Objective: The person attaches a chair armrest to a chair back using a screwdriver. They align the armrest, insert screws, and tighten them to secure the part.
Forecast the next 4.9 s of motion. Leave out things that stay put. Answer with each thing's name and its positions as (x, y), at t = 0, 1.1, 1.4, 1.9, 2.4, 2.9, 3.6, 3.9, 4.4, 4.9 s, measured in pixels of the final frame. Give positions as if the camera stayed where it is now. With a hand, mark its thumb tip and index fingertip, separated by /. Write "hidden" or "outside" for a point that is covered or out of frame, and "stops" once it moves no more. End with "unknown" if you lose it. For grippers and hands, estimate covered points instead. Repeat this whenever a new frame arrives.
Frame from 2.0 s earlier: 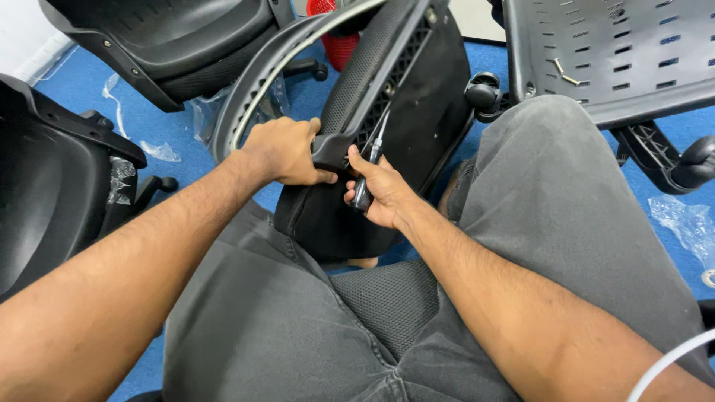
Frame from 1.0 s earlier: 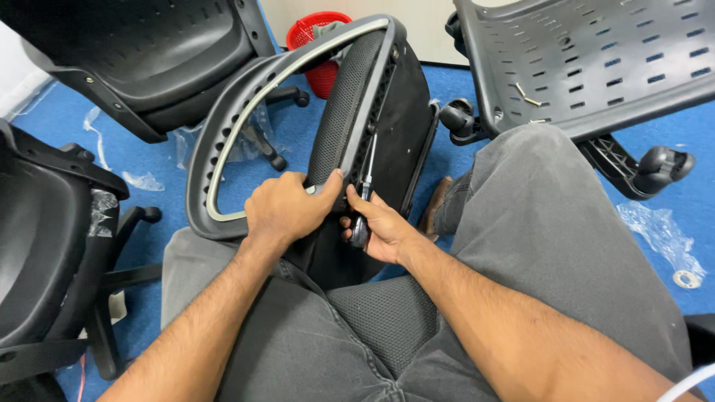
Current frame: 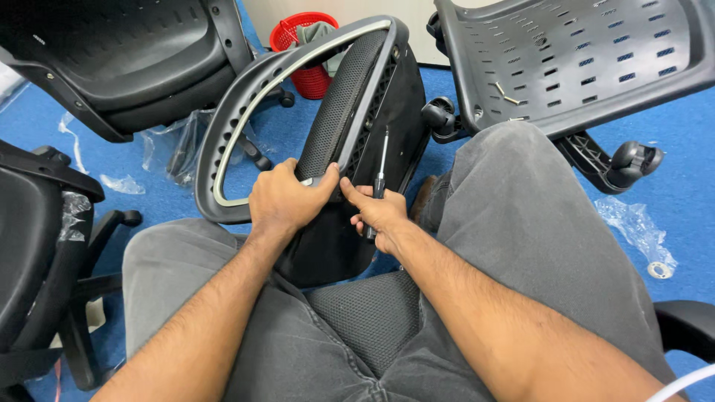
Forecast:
black loop armrest with pale trim: (244, 95) (193, 135) (192, 136) (189, 134) (258, 139) (243, 156) (190, 128) (182, 119) (193, 93) (197, 103)
black mesh chair cushion: (363, 151) (301, 129) (299, 124) (308, 122) (324, 135) (324, 138) (322, 149) (329, 149) (339, 133) (346, 140)
black-handled screwdriver: (379, 188) (366, 138) (331, 149) (335, 147) (323, 172) (329, 182) (334, 202) (334, 206) (339, 211) (345, 217)
left hand: (334, 168)/(293, 168) (323, 148)/(289, 182) (311, 141)/(285, 175) (301, 106)/(292, 156) (280, 33)/(287, 65) (298, 76)/(285, 97) (311, 145)/(278, 129) (329, 175)/(305, 162) (348, 197)/(334, 192) (353, 175)/(333, 180)
right hand: (342, 180)/(352, 193) (334, 155)/(341, 166) (327, 157)/(329, 160) (303, 181)/(326, 132) (301, 212)/(324, 197) (297, 226)/(322, 186) (290, 251)/(347, 201) (289, 259)/(333, 219) (304, 245)/(325, 219) (299, 251)/(340, 219)

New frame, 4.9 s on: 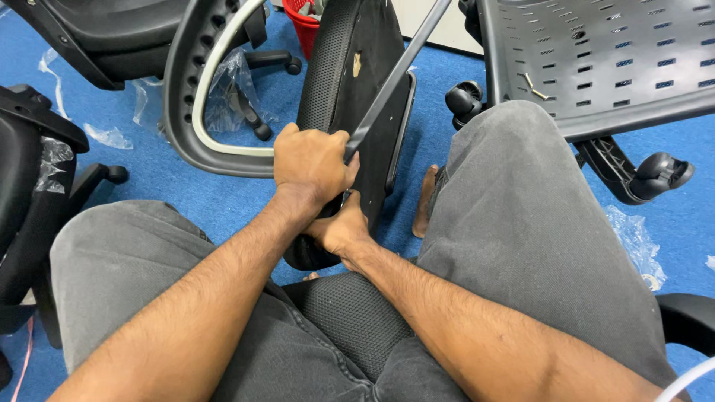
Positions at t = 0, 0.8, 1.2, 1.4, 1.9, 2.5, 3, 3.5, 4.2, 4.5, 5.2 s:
black loop armrest with pale trim: (195, 56) (191, 79) (178, 90) (182, 106) (162, 106) (171, 77) (214, 68) (210, 69) (217, 66) (214, 63) (188, 67)
black mesh chair cushion: (355, 117) (352, 127) (327, 135) (317, 130) (306, 129) (315, 134) (342, 141) (334, 138) (340, 140) (342, 138) (322, 129)
black-handled screwdriver: (345, 199) (343, 185) (332, 187) (330, 189) (318, 190) (372, 115) (398, 135) (403, 144) (397, 165) (388, 150) (372, 147)
small silver screw: hidden hidden hidden (306, 132) (285, 136) (293, 138) (327, 156) (329, 151) (327, 154) (325, 155) (308, 150)
left hand: (359, 156)/(337, 158) (348, 136)/(317, 111) (319, 131)/(249, 93) (312, 144)/(234, 101) (294, 149)/(223, 114) (300, 153)/(240, 104) (327, 172)/(281, 106) (331, 165)/(278, 108) (328, 166)/(278, 105) (325, 166)/(274, 107) (312, 163)/(253, 110)
right hand: (294, 230)/(340, 201) (286, 226)/(338, 198) (286, 231)/(333, 191) (283, 233)/(327, 192) (276, 239)/(317, 194) (389, 129)/(382, 106) (411, 149)/(410, 126) (416, 160)/(418, 136) (400, 169)/(409, 174) (411, 164)/(414, 142) (398, 172)/(402, 157)

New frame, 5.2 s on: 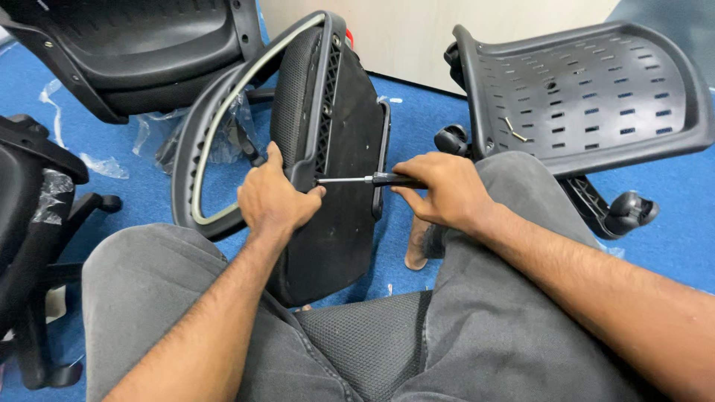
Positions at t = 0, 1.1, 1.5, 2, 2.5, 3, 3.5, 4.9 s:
black loop armrest with pale trim: (212, 106) (204, 120) (188, 128) (183, 127) (177, 130) (180, 131) (179, 136) (184, 131)
black mesh chair cushion: (330, 162) (328, 161) (320, 160) stops
black-handled screwdriver: (375, 179) (374, 171) (363, 191) (362, 193) (364, 189) (367, 187) (366, 186) (366, 177)
small silver screw: (316, 181) (313, 180) (302, 181) (298, 177) (304, 184) stops
left hand: (319, 192)/(267, 144) (317, 195)/(260, 145) (311, 192)/(253, 146) (305, 189)/(244, 149) (309, 196)/(250, 153) (309, 193)/(249, 152) (310, 198)/(252, 152) (314, 195)/(257, 149)
right hand: (399, 202)/(403, 189) (391, 182)/(401, 179) (385, 188)/(388, 199) (380, 187)/(382, 201) (384, 179)/(395, 199) (383, 187)/(386, 190) (384, 170)/(395, 186) (388, 183)/(395, 184)

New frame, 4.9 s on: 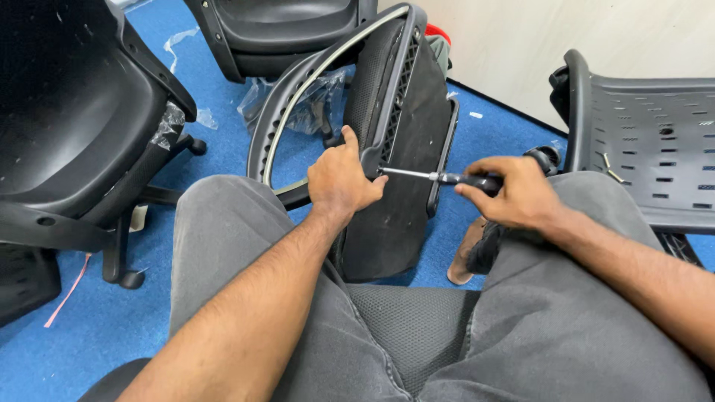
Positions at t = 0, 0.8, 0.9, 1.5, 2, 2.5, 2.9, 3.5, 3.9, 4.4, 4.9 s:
black loop armrest with pale trim: (285, 95) (287, 101) (295, 98) (290, 94) (288, 92) (287, 92) (293, 90) (293, 103) (304, 98) (304, 98) (296, 97)
black mesh chair cushion: (397, 151) (396, 162) (403, 161) (398, 154) (395, 152) (391, 154) (395, 159) (394, 167) (401, 168) stops
black-handled screwdriver: (441, 178) (437, 195) (442, 194) (435, 188) (427, 189) (432, 184) (431, 184) (448, 183) (449, 188) (432, 205) (423, 211)
small silver screw: (380, 170) (380, 173) (385, 173) (377, 169) (373, 165) (373, 170) (370, 174) (387, 186) (387, 190) (370, 198) (367, 194)
left hand: (384, 183)/(343, 126) (385, 186)/(345, 127) (385, 187)/(346, 127) (380, 180)/(338, 124) (374, 177)/(331, 123) (374, 180)/(331, 125) (376, 183)/(333, 128) (387, 166)/(339, 158) (390, 171)/(345, 170) (373, 149)/(330, 171) (368, 142)/(324, 173)
right hand: (464, 188)/(468, 191) (461, 199)/(465, 204) (464, 200)/(464, 207) (457, 199)/(464, 198) (443, 196)/(449, 204) (451, 187)/(450, 197) (453, 176)/(458, 186) (473, 197)/(481, 171) (472, 201)/(469, 183) (446, 208)/(448, 205) (434, 217)/(437, 210)

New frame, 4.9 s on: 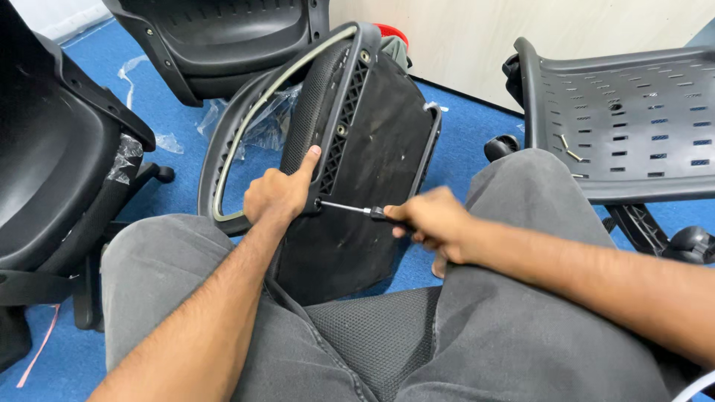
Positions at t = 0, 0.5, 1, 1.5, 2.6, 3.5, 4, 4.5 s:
black loop armrest with pale trim: (237, 114) (240, 107) (240, 104) (244, 107) (236, 114) (243, 109) (328, 52) (291, 77)
black mesh chair cushion: (355, 173) (347, 171) (349, 170) (351, 173) (348, 173) (355, 169) (364, 177) (310, 201)
black-handled screwdriver: (377, 212) (377, 197) (380, 193) (379, 206) (375, 209) (437, 112) (473, 98) (400, 178)
left hand: (315, 151)/(280, 186) (311, 147)/(277, 185) (316, 146)/(280, 183) (316, 151)/(280, 185) (311, 160)/(278, 192) (348, 193)/(290, 159) (347, 169)/(328, 126) (281, 203)/(288, 149)
right hand: (387, 216)/(391, 209) (393, 203)/(394, 192) (393, 211)/(398, 199) (391, 216)/(399, 204) (393, 213)/(400, 205) (423, 116)/(436, 143) (432, 87)/(439, 113) (371, 176)/(378, 213)

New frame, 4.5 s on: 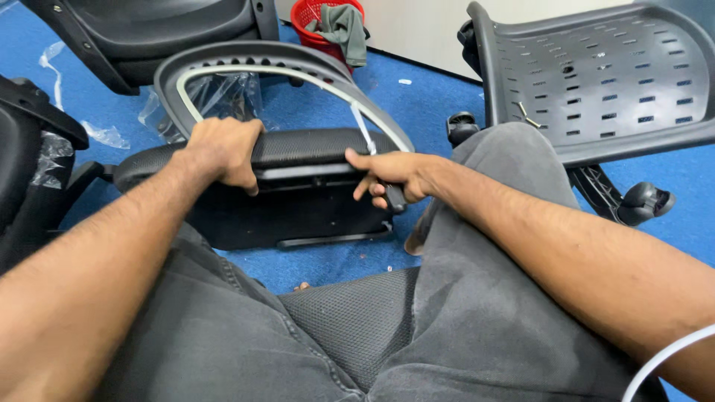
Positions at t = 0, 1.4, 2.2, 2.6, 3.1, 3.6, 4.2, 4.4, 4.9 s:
black loop armrest with pale trim: (251, 58) (283, 53) (231, 39) (224, 43) (223, 43) (239, 37) (257, 44) (260, 47) (244, 46)
black mesh chair cushion: (285, 190) (270, 180) (298, 161) (294, 155) (294, 155) (283, 148) (297, 153) (297, 157) (288, 162)
black-handled screwdriver: (375, 159) (527, 105) (440, 108) (398, 114) (411, 122) (409, 130) (420, 129) stops
small silver screw: hidden hidden (400, 111) (366, 114) (384, 117) (384, 128) (393, 134) stops
left hand: (253, 194)/(256, 137) (368, 200)/(399, 138) (320, 145)/(314, 78) (323, 126)/(314, 65) (343, 131)/(322, 66) (374, 129)/(346, 80) (377, 125)/(339, 100) (378, 125)/(333, 102) (368, 124)/(320, 105)
right hand: (345, 158)/(357, 196) (518, 131)/(537, 123) (409, 107)/(408, 116) (372, 117)/(368, 120) (387, 118)/(384, 124) (388, 127)/(385, 133) (399, 130)/(397, 133) stops

